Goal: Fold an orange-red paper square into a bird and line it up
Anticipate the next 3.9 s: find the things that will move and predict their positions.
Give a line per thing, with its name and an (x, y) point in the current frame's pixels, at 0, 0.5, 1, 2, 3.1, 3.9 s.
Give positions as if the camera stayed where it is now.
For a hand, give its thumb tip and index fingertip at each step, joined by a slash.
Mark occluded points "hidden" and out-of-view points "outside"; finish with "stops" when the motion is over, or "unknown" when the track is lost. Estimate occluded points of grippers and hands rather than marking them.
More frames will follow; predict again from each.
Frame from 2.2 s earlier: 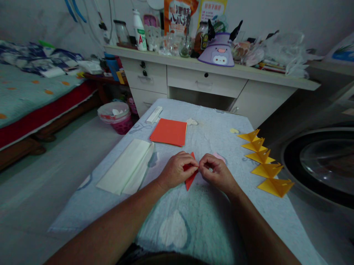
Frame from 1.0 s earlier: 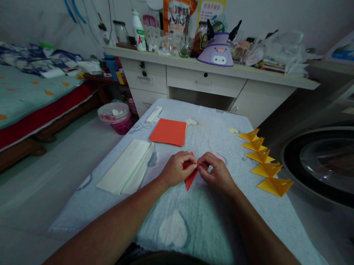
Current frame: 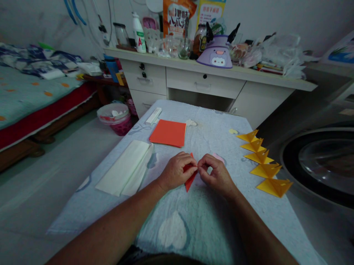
orange-red origami bird: (190, 177) (190, 177) (191, 179) (195, 171) (200, 163) (236, 129)
left hand: (196, 167)/(196, 170) (195, 167)/(197, 169) (194, 167)/(196, 171) (194, 167)/(195, 158) (183, 161)/(188, 151) (183, 161)/(185, 151)
right hand: (201, 169)/(199, 171) (201, 169)/(200, 171) (201, 169)/(199, 171) (206, 161)/(206, 166) (206, 158)/(201, 159) (242, 127)/(239, 128)

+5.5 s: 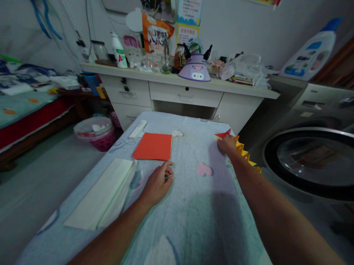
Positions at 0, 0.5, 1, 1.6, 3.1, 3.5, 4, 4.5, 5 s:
orange-red paper square: (154, 146) (154, 146) (154, 146) (154, 146) (158, 144) (159, 144) (160, 146) (163, 145) (194, 162)
stack of orange-red paper squares: (154, 147) (154, 147) (154, 147) (154, 147) (157, 148) (158, 148) (160, 153) stops
left hand: (171, 177)/(173, 166) (171, 177)/(174, 166) (170, 176)/(173, 166) (168, 173)/(172, 169) (155, 155)/(157, 157) (156, 155)/(155, 160) (156, 155)/(154, 160) (159, 157)/(161, 158) (174, 170)/(182, 157)

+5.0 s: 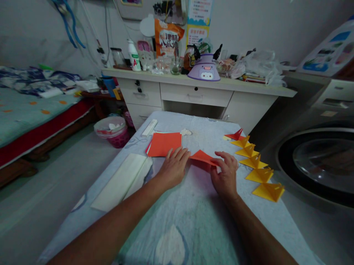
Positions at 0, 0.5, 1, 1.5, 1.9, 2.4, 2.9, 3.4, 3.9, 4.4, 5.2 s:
orange-red paper square: (203, 159) (203, 160) (202, 164) (201, 163) (198, 162) (196, 174) (196, 175) (199, 176) (198, 178) stops
left hand: (183, 166)/(191, 155) (180, 162)/(182, 161) (178, 157)/(178, 153) (172, 152)/(175, 152) (179, 161)/(183, 155) (190, 180)/(189, 179) (191, 176)/(186, 170) (190, 179)/(193, 171) (192, 178)/(186, 184) (191, 178)/(189, 185) (191, 177)/(185, 186)
right hand: (216, 168)/(210, 162) (219, 168)/(213, 161) (217, 169)/(211, 164) (217, 169)/(210, 164) (213, 169)/(208, 165) (203, 178)/(203, 181) (204, 177)/(204, 166) (206, 176)/(204, 167) (205, 175)/(206, 181) stops

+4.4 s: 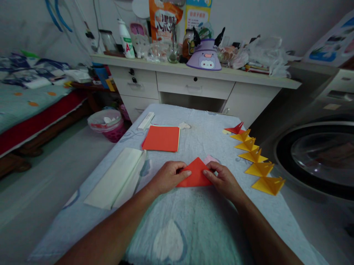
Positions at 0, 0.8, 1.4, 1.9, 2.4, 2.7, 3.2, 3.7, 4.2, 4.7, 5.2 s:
orange-red paper square: (197, 174) (196, 174) (196, 175) (197, 177) (198, 181) stops
left hand: (190, 173)/(187, 179) (190, 171)/(184, 180) (190, 172)/(184, 180) (189, 172)/(183, 181) (190, 174)/(183, 182) (190, 175)/(182, 182) (190, 176)/(182, 182) (190, 176)/(182, 182) (190, 175)/(183, 183) (190, 175)/(183, 183) (188, 175)/(180, 182)

